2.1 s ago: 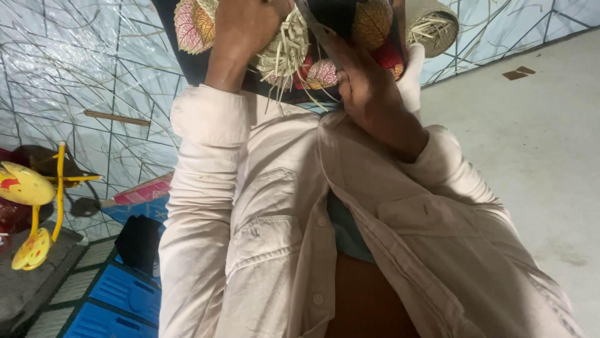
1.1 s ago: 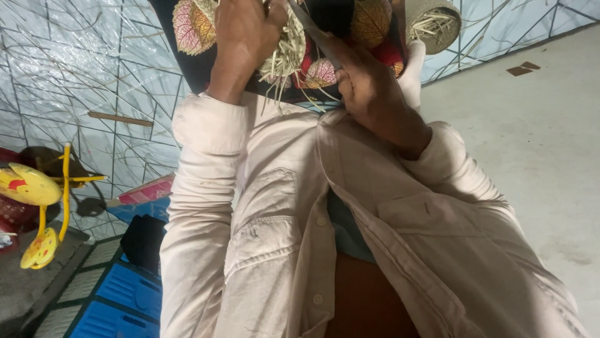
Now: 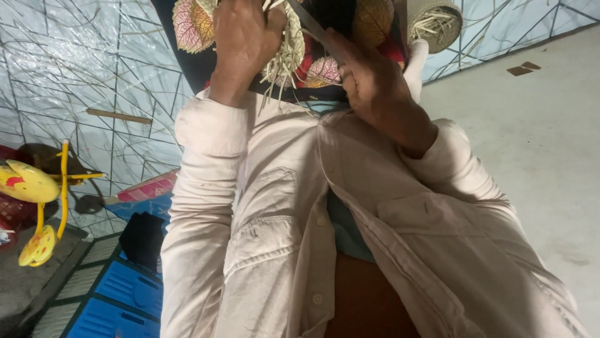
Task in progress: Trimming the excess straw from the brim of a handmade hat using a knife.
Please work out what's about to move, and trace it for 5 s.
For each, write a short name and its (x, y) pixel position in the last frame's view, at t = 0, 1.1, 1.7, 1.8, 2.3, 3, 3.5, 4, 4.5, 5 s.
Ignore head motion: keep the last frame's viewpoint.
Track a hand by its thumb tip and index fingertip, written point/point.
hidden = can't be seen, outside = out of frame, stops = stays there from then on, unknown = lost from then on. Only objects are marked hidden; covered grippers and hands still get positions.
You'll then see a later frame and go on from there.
woven straw hat: (284, 39) (281, 31) (285, 36) (285, 37) (281, 33) (277, 38) (278, 36) (235, 15) (270, 18) outside
purple-handled knife: (328, 45) (352, 24) (336, 33) (334, 31) (332, 24) (329, 47) (335, 45) (325, 39) (366, 13) outside
left hand: (273, 12)/(269, 3) (276, 7)/outside (286, 15)/(274, 8) (282, 12)/(274, 3) (274, 11)/(265, 3) (285, 27)/(275, 3) (286, 23)/outside (287, 20)/(289, 8) (249, 1)/outside (272, 36)/(268, 34)
right hand: (349, 74)/(331, 34) (369, 45)/(351, 6) (356, 51)/(332, 20) (355, 47)/(328, 18) (350, 40)/(325, 7) (349, 66)/(334, 37) (350, 64)/(337, 35) (338, 56)/(316, 28) (360, 32)/outside outside

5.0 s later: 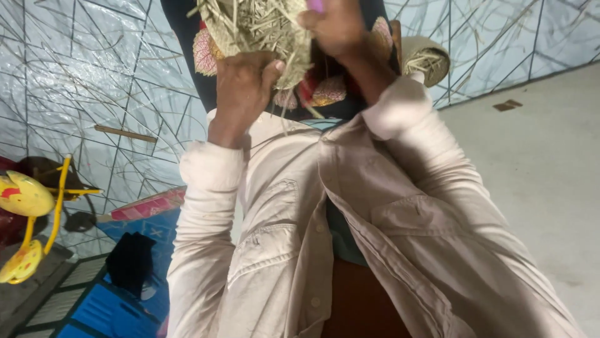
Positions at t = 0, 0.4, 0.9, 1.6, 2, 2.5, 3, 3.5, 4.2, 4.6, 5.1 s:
woven straw hat: (261, 23) (314, 29) (332, 17) outside outside outside (264, 14) outside (267, 25) (276, 26) (276, 26)
purple-handled knife: (315, 5) outside outside (391, 37) (374, 42) (363, 62) (352, 28) (345, 48) (401, 51) (395, 26) outside
left hand: (279, 62)/(275, 61) (288, 96)/(285, 74) (268, 43)/(257, 20) (213, 59)/(190, 24) (211, 59)/(212, 21) (224, 60)/(213, 37) (213, 48)/(216, 30) (231, 59)/(196, 32) (286, 89)/(297, 68) (276, 96)/(292, 78) (281, 90)/(291, 66)
right hand: (306, 15)/(314, 12) (378, 29)/(391, 4) (382, 14)/outside (383, 25)/(378, 10) (360, 21)/(361, 6) (360, 33)/(353, 7) (327, 70)/(325, 52) (339, 34)/(336, 14) (373, 78)/(363, 48) (383, 12)/outside outside

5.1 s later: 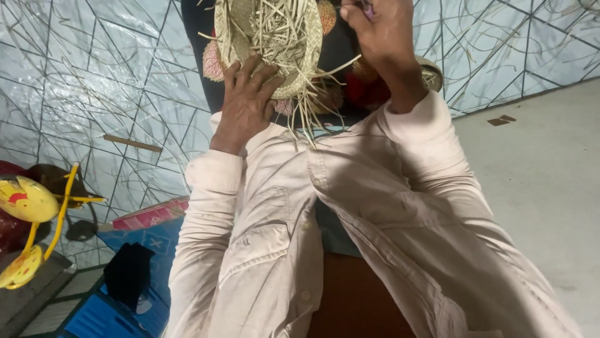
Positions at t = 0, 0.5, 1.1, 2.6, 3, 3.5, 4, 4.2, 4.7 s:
woven straw hat: (268, 39) (267, 39) (264, 39) (268, 25) (268, 22) (268, 22) (272, 25) (281, 31) (270, 30)
purple-handled knife: (368, 8) (331, 13) (385, 58) (339, 89) (334, 93) (330, 87) (344, 74) (350, 76) (338, 83)
left hand: (272, 100)/(282, 78) (265, 97)/(280, 74) (344, 63)/(340, 65) (297, 57)/(296, 52) (288, 68)/(291, 63) (295, 65)/(297, 67) (265, 44)/(268, 42) (263, 40)/(268, 16) (297, 54)/(297, 49)
right hand: (342, 11)/(343, 8) (306, 16)/(313, 21) (381, 70)/(378, 34) (349, 110)/(339, 82) (344, 112)/(334, 86) (357, 108)/(330, 82) (349, 91)/(346, 58) (355, 98)/(358, 64) (345, 105)/(344, 74)

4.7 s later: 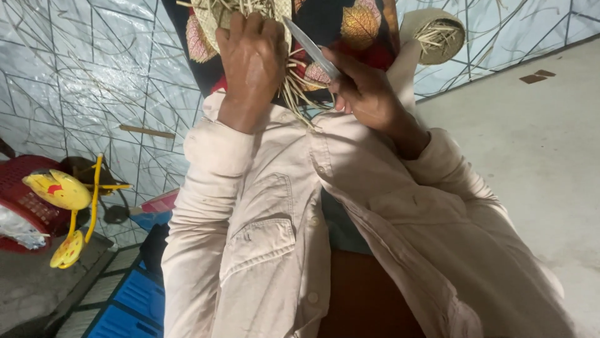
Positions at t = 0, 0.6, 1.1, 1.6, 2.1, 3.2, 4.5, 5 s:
purple-handled knife: (325, 64) (318, 69) (318, 66) (318, 67) (319, 68) (330, 54) (314, 69) (313, 71)
left hand: (277, 35)/(276, 30) (270, 43)/(269, 42) (276, 46)/(273, 47) (273, 46)/(271, 50) (279, 41)/(280, 44) (305, 28)/(299, 20) (270, 48)/(267, 50) (270, 40)/(267, 44)
right hand: (337, 88)/(331, 54) (330, 93)/(321, 62) (331, 91)/(321, 61) (333, 93)/(325, 63) (331, 86)/(320, 56) (339, 62)/(330, 41) (336, 91)/(317, 60) (332, 95)/(313, 62)

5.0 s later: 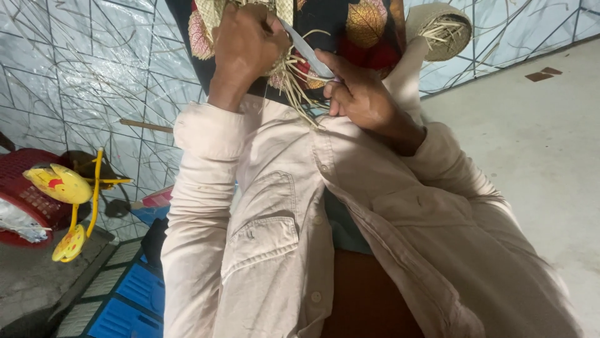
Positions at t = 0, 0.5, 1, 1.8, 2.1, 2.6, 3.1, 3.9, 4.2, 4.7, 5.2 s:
woven straw hat: (242, 8) (244, 7) (266, 21) (247, 6) outside (245, 5) (239, 13) outside outside outside outside
purple-handled knife: (319, 66) (319, 64) (324, 53) (324, 71) (325, 63) (326, 64) (354, 33) outside outside outside outside
left hand: (275, 32)/(273, 36) (277, 27)/(273, 31) (251, 15)/(252, 12) (305, 49)/(293, 40) (276, 34)/(274, 34) (270, 48)/(274, 40) (210, 38)/(204, 31) (298, 63)/(287, 42) (322, 70)/(301, 43) (229, 36)/(210, 21) (194, 2)/outside
right hand: (338, 91)/(320, 56) (338, 88)/(319, 55) (338, 73)/(324, 38) (336, 88)/(326, 61) (342, 88)/(330, 56) (340, 88)/(329, 56) (349, 56)/(345, 30) outside outside outside outside

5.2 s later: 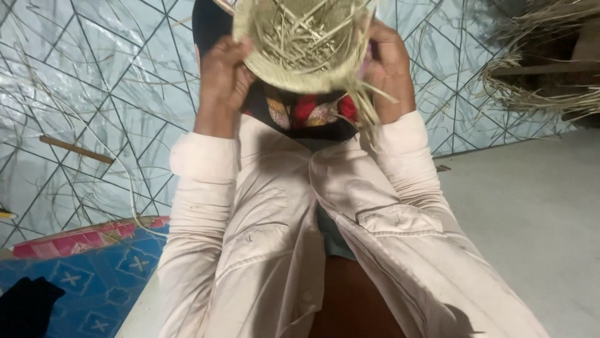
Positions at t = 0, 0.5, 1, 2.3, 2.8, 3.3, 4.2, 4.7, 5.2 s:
woven straw hat: (302, 33) outside outside (291, 77) (302, 62) (285, 59) (303, 37) stops
purple-handled knife: (367, 58) (365, 46) (362, 34) hidden hidden (526, 50) (399, 107) hidden hidden
black-handled knife: hidden hidden hidden hidden hidden hidden (311, 26) (312, 29) (327, 68)
left hand: (240, 39)/(239, 37) (273, 25)/(273, 21) (267, 12)/(272, 9) (249, 104)/(250, 95) (266, 81)/(260, 49) (218, 74)/(221, 46) (325, 55)/(329, 43) (324, 57)/(321, 47) (342, 104)/(333, 97)
right hand: (366, 24)/(360, 16) (368, 0)/(358, 5) (375, 6)/(375, 8) unknown

